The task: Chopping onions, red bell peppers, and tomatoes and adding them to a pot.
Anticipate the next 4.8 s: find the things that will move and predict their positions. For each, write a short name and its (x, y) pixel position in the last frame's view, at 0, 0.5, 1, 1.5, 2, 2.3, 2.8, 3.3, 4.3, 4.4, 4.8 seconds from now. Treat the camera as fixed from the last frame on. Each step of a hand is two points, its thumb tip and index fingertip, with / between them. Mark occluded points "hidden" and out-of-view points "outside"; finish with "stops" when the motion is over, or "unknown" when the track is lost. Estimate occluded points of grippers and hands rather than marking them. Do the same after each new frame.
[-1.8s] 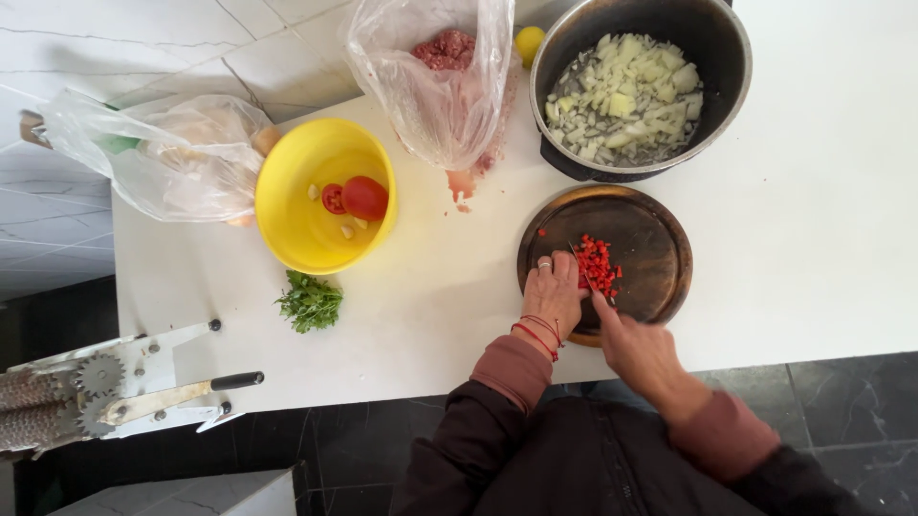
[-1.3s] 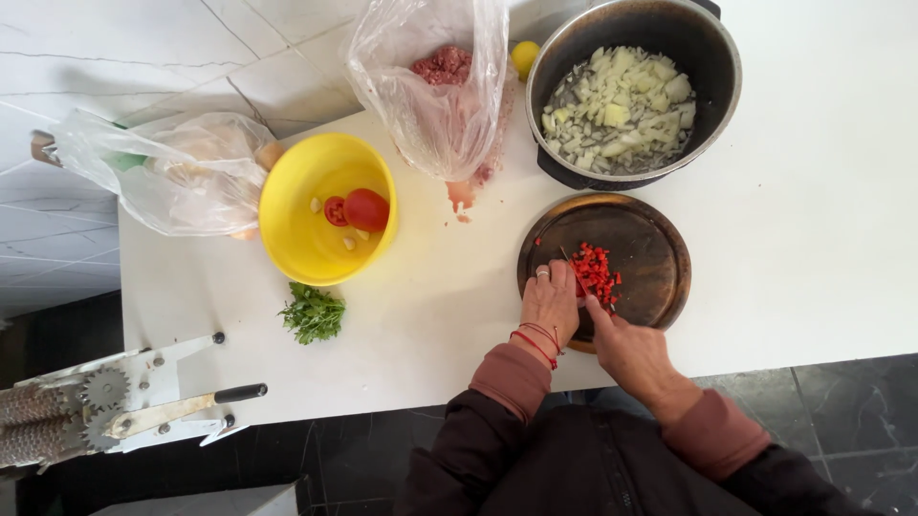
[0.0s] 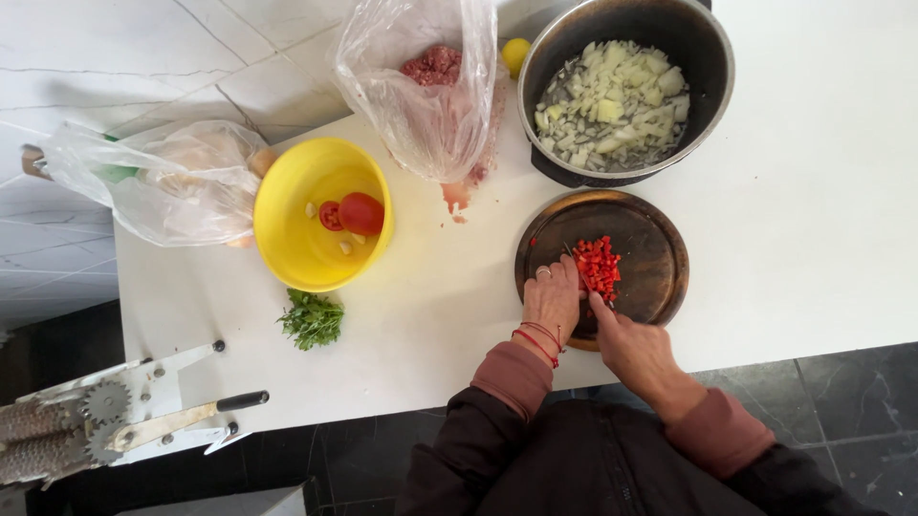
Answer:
black-handled knife: (582, 278) (584, 286) (575, 276) (571, 278) (568, 281) (591, 314) (571, 292) (576, 298) (580, 306) (581, 298) (582, 311)
left hand: (584, 294)/(564, 256) (572, 285)/(557, 256) (566, 288)/(555, 257) (564, 290)/(552, 260) (562, 292)/(554, 266) (561, 293)/(553, 267) (557, 289)/(553, 276) (555, 292)/(554, 282) (559, 297)/(559, 297) (553, 301)/(558, 289) (555, 294)/(554, 293)
right hand: (605, 335)/(598, 297) (608, 346)/(599, 308) (601, 334)/(591, 298) (591, 333)/(586, 296) (590, 334)/(585, 298) (614, 363)/(606, 326) (599, 353)/(589, 313) (598, 350)/(590, 314) stops

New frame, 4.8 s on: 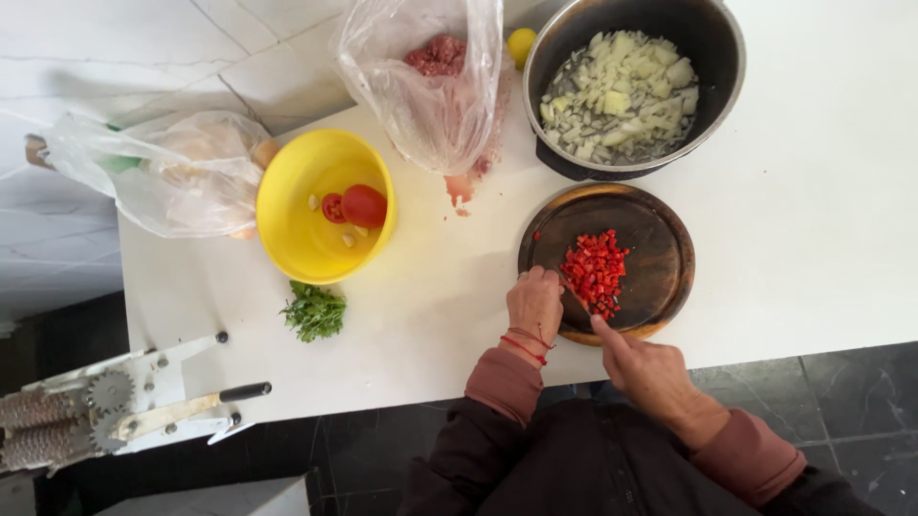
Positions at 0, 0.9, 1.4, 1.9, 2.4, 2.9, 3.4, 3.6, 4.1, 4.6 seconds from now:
black-handled knife: (584, 305) (584, 300) (622, 296) (627, 294) (648, 264) (689, 232) (579, 151) (615, 121) (645, 114) (664, 94)
round wooden cutting board: (607, 264) (607, 264) (607, 264) (607, 264) (610, 263) (599, 285) (561, 73) (553, 55) (542, 22) (504, 232)
chopped red bell pepper: (594, 269) (594, 269) (594, 269) (594, 269) (594, 269) (588, 288) (573, 78) (599, 61) (658, 67) (638, 96)
left hand: (556, 288)/(555, 287) (549, 284)/(547, 286) (568, 272)/(572, 266) (532, 256)/(541, 244) (528, 261)/(522, 249) (504, 266)/(524, 259) (486, 109)/(477, 105) (491, 85)/(478, 87) (486, 73)/(469, 77) (420, 270)/(426, 261)
right hand: (606, 348)/(595, 314) (607, 343)/(598, 312) (640, 343)/(636, 308) (647, 342)/(643, 305) (663, 296)/(664, 283) (719, 254)/(704, 251) (590, 176)/(597, 151) (616, 141)/(627, 128) (649, 143)/(662, 132) (681, 101)/(690, 106)

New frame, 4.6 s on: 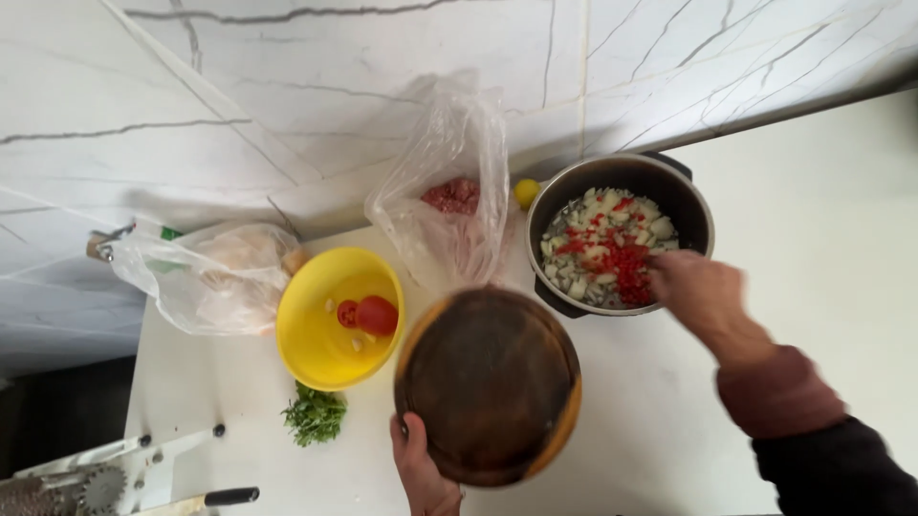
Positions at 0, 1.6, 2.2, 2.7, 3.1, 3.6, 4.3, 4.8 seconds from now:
black-handled knife: (643, 262) hidden hidden hidden (660, 432) (595, 472) (614, 450) (599, 442)
round wooden cutting board: (488, 386) (583, 428) stops
cut tomato: (347, 312) (347, 312) (347, 312) (376, 290) (584, 424) (576, 439) (557, 425) (566, 430)
left hand: (407, 406)/(415, 391) (462, 409)/(461, 413) (352, 312)/(344, 278) (400, 298)/(380, 281) (591, 448)/(586, 418) (580, 457)/(566, 439) (562, 430)/(546, 424) (569, 444)/(561, 423)

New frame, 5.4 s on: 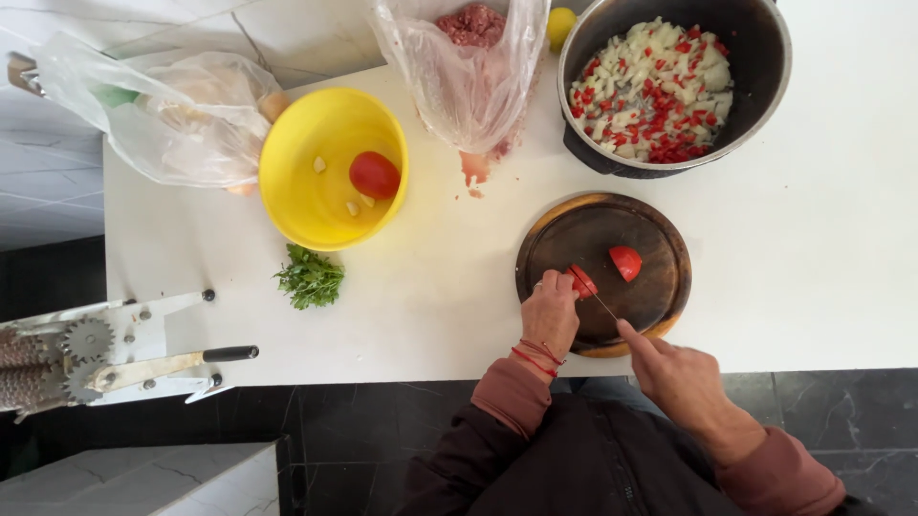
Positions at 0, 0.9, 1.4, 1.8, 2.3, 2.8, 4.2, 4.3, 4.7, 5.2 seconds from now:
black-handled knife: (607, 310) (596, 314) (643, 306) (615, 300) (608, 309) (603, 309) (596, 315) (601, 313) (583, 295) (597, 317)
cut tomato: (581, 281) (582, 281) (590, 290) (593, 281) (590, 283) (591, 285) (593, 289) (595, 285) (593, 280) (611, 286)
left hand: (575, 292)/(571, 285) (565, 299)/(568, 291) (575, 293)/(591, 271) (580, 295)/(583, 267) (581, 295)/(576, 267) (575, 295)/(572, 268) (570, 293)/(570, 272) (571, 296)/(570, 269) (571, 298)/(572, 287) (589, 267)/(587, 255)
right hand: (630, 351)/(616, 318) (618, 351)/(605, 321) (646, 355)/(648, 318) (631, 349)/(628, 316) (618, 354)/(615, 318) (613, 355)/(609, 319) (613, 357)/(603, 318) (622, 360)/(611, 321) (601, 342)/(594, 307) (626, 359)/(616, 327)

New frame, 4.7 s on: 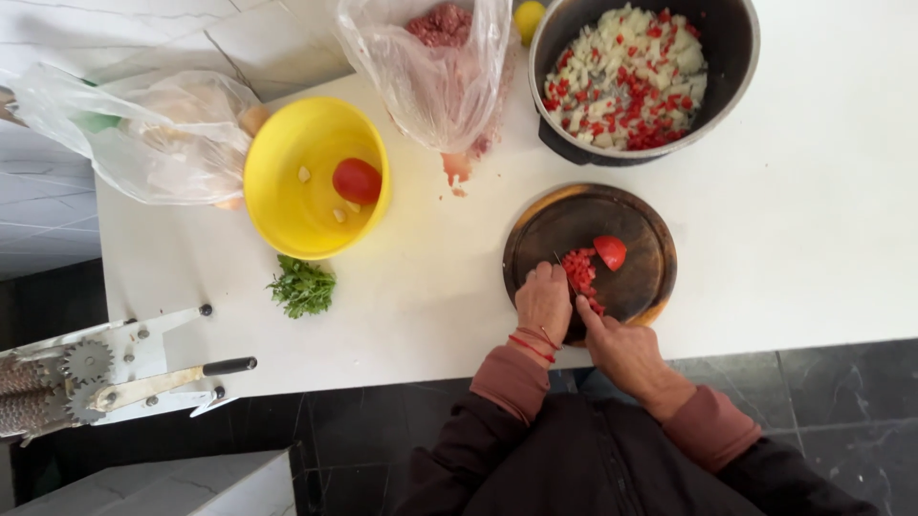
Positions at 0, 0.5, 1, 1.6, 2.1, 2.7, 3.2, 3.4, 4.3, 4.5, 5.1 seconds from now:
black-handled knife: (572, 287) (586, 308) (578, 320) (593, 280) (581, 282) (583, 292) (575, 285) (595, 308) (589, 313) (633, 300) (601, 288)
tomato wedge: (610, 252) (610, 252) (574, 214) (569, 279) (572, 277) stops
left hand: (561, 291)/(561, 279) (574, 258)/(571, 247) (588, 226)/(572, 201) (571, 292)/(564, 272) (571, 290)/(568, 275) (567, 286)/(564, 277) (562, 292)/(561, 285) (561, 294)/(562, 286) (558, 287)/(563, 280) (573, 282)/(589, 267) (569, 295)/(569, 259)
right hand: (593, 333)/(584, 298) (617, 347)/(605, 316) (617, 354)/(604, 321) (626, 324)/(612, 295) (608, 329)/(594, 297) (608, 329)/(593, 296) (609, 335)/(592, 300) (621, 354)/(603, 315) (623, 360)/(608, 322) (653, 348)/(643, 314) (621, 334)/(613, 304)

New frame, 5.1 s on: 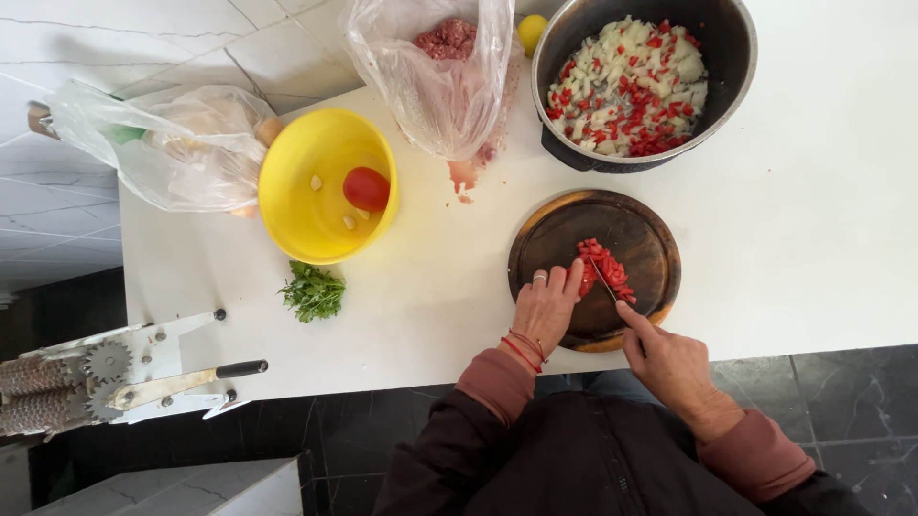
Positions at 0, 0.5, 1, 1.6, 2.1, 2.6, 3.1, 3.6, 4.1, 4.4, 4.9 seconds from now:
black-handled knife: (608, 288) (593, 282) (599, 295) (580, 281) (589, 292) (596, 302) (590, 296) (588, 294) (605, 277) stops
left hand: (576, 295)/(576, 259) (576, 285)/(560, 256) (566, 286)/(558, 255) (568, 286)/(555, 256) (572, 289)/(550, 255) (569, 289)/(552, 258) (564, 290)/(553, 262) (565, 288)/(558, 272) (558, 282)/(559, 273) (570, 290)/(582, 277) (551, 285)/(553, 269)
right hand: (628, 333)/(620, 304) (612, 328)/(605, 294) (617, 338)/(608, 305) (605, 330)/(593, 296) (616, 334)/(601, 301) (625, 350)/(610, 315) (612, 342)/(598, 306) (613, 339)/(597, 303) (624, 314)/(621, 286) (627, 299)/(632, 290) (636, 304)/(637, 294)

